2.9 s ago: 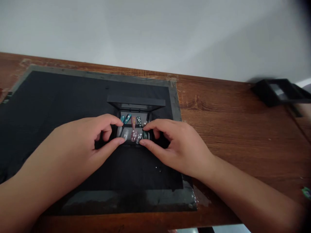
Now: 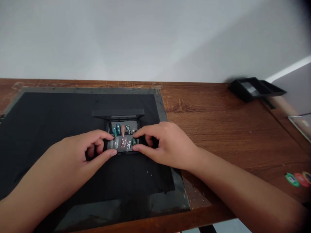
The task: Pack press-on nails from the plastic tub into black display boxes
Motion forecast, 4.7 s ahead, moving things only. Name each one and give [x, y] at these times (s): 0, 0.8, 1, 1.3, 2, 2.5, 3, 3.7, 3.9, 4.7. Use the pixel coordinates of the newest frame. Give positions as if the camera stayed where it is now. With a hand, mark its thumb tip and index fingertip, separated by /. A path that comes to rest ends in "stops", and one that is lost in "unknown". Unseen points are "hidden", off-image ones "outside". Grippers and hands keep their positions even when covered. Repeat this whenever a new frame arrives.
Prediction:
black display box filled with nails: [123, 136] [123, 136] [123, 136] [123, 136] [123, 136] [121, 142] [120, 148] [124, 143] [125, 138] [126, 136]
left hand: [113, 150]/[110, 142] [113, 147]/[108, 141] [115, 146]/[109, 141] [115, 145]/[111, 141] [111, 140]/[66, 93] [104, 129]/[110, 105] [100, 127]/[111, 102] [113, 142]/[115, 102] [117, 148]/[115, 103] [121, 161]/[121, 108]
right hand: [135, 146]/[135, 138] [135, 145]/[135, 137] [134, 144]/[135, 136] [134, 138]/[135, 136] [147, 113]/[140, 98] [138, 115]/[138, 123] [134, 130]/[137, 128] [140, 126]/[137, 125] [150, 114]/[144, 119] [146, 123]/[143, 126]

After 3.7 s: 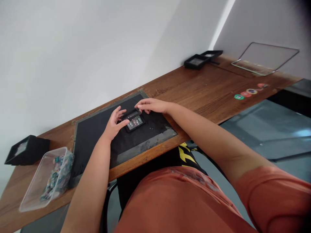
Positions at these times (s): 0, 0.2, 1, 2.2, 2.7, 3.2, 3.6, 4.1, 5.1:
left hand: [128, 120]/[122, 106] [131, 123]/[122, 106] [136, 129]/[126, 106] [136, 131]/[127, 107] [137, 130]/[129, 108] [137, 130]/[129, 110] [137, 130]/[131, 115] [137, 132]/[126, 108] [135, 127]/[123, 112]
right hand: [136, 107]/[136, 109] [138, 100]/[138, 105] [139, 105]/[139, 108] [145, 127]/[133, 110] [145, 127]/[134, 112] [145, 128]/[132, 108] [145, 128]/[132, 108] [146, 131]/[131, 104] [143, 123]/[134, 109]

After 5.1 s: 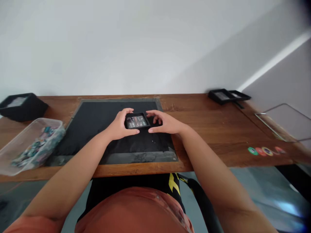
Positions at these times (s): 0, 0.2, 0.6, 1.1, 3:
black display box filled with nails: [137, 121] [134, 117] [122, 109] [122, 112] [3, 98]
left hand: [138, 131]/[133, 111] [136, 126]/[128, 109] [129, 117]/[116, 106] [129, 118]/[113, 108] [18, 96]/outside
right hand: [149, 132]/[145, 113] [149, 125]/[146, 116] [150, 119]/[147, 114] [162, 103]/[158, 103] [163, 105]/[162, 103]

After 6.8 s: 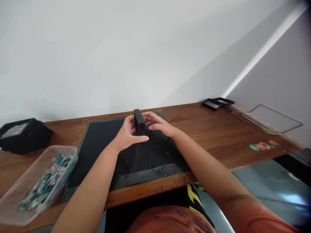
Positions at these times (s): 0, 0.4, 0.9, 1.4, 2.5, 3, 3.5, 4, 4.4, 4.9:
empty black display box: [139, 121] [142, 128] [139, 129] [136, 127] [146, 126] [147, 129] stops
left hand: [147, 138]/[139, 118] [152, 145]/[140, 122] [151, 143]/[136, 123] [149, 130]/[128, 117] [134, 140]/[133, 137] [126, 133]/[125, 132] [134, 126]/[135, 125] [140, 126]/[141, 125] [141, 127]/[142, 128] [142, 128]/[144, 125]
right hand: [147, 128]/[140, 117] [147, 145]/[139, 123] [147, 145]/[145, 120] [148, 125]/[157, 116] [149, 142]/[148, 132] [149, 142]/[149, 132] [143, 132]/[145, 128] [142, 132]/[142, 127] stops

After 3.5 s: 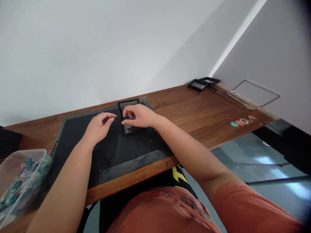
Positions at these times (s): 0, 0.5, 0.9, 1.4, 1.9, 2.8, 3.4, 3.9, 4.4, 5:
press-on nail: hidden hidden hidden hidden hidden hidden hidden hidden [86, 139] [122, 125]
left hand: [114, 118]/[116, 117] [118, 117]/[120, 116] [120, 119]/[122, 119] [121, 119]/[123, 116] [119, 132]/[117, 127] unknown
right hand: [123, 123]/[126, 118] [121, 124]/[121, 118] [120, 122]/[120, 118] [123, 122]/[121, 118] [131, 126]/[129, 122] [129, 125]/[127, 119] [127, 122]/[128, 118] [129, 121]/[129, 117] [126, 122]/[124, 119] [124, 133]/[123, 125]

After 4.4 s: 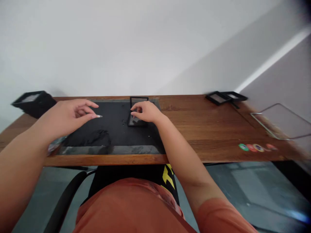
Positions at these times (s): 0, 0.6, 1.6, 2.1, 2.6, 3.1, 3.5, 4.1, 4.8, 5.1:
press-on nail: [99, 116] [129, 115] [132, 113] [129, 109] [137, 116] [138, 116] [139, 117] [137, 118] [134, 115] [134, 115]
left hand: [94, 114]/[95, 107] [128, 112]/[128, 104] [133, 114]/[132, 109] [128, 109]/[128, 104] [134, 117]/[133, 112] [135, 116]/[134, 117] [135, 119]/[130, 123] [135, 118]/[135, 117] [131, 116]/[132, 115] [132, 117]/[133, 115]
right hand: [133, 113]/[132, 111] [128, 121]/[130, 115] [127, 117]/[126, 113] [128, 112]/[125, 106] [138, 120]/[137, 118] [141, 118]/[140, 114] [138, 120]/[141, 116] [138, 119]/[138, 116] [135, 117]/[135, 115] [135, 117]/[135, 115]

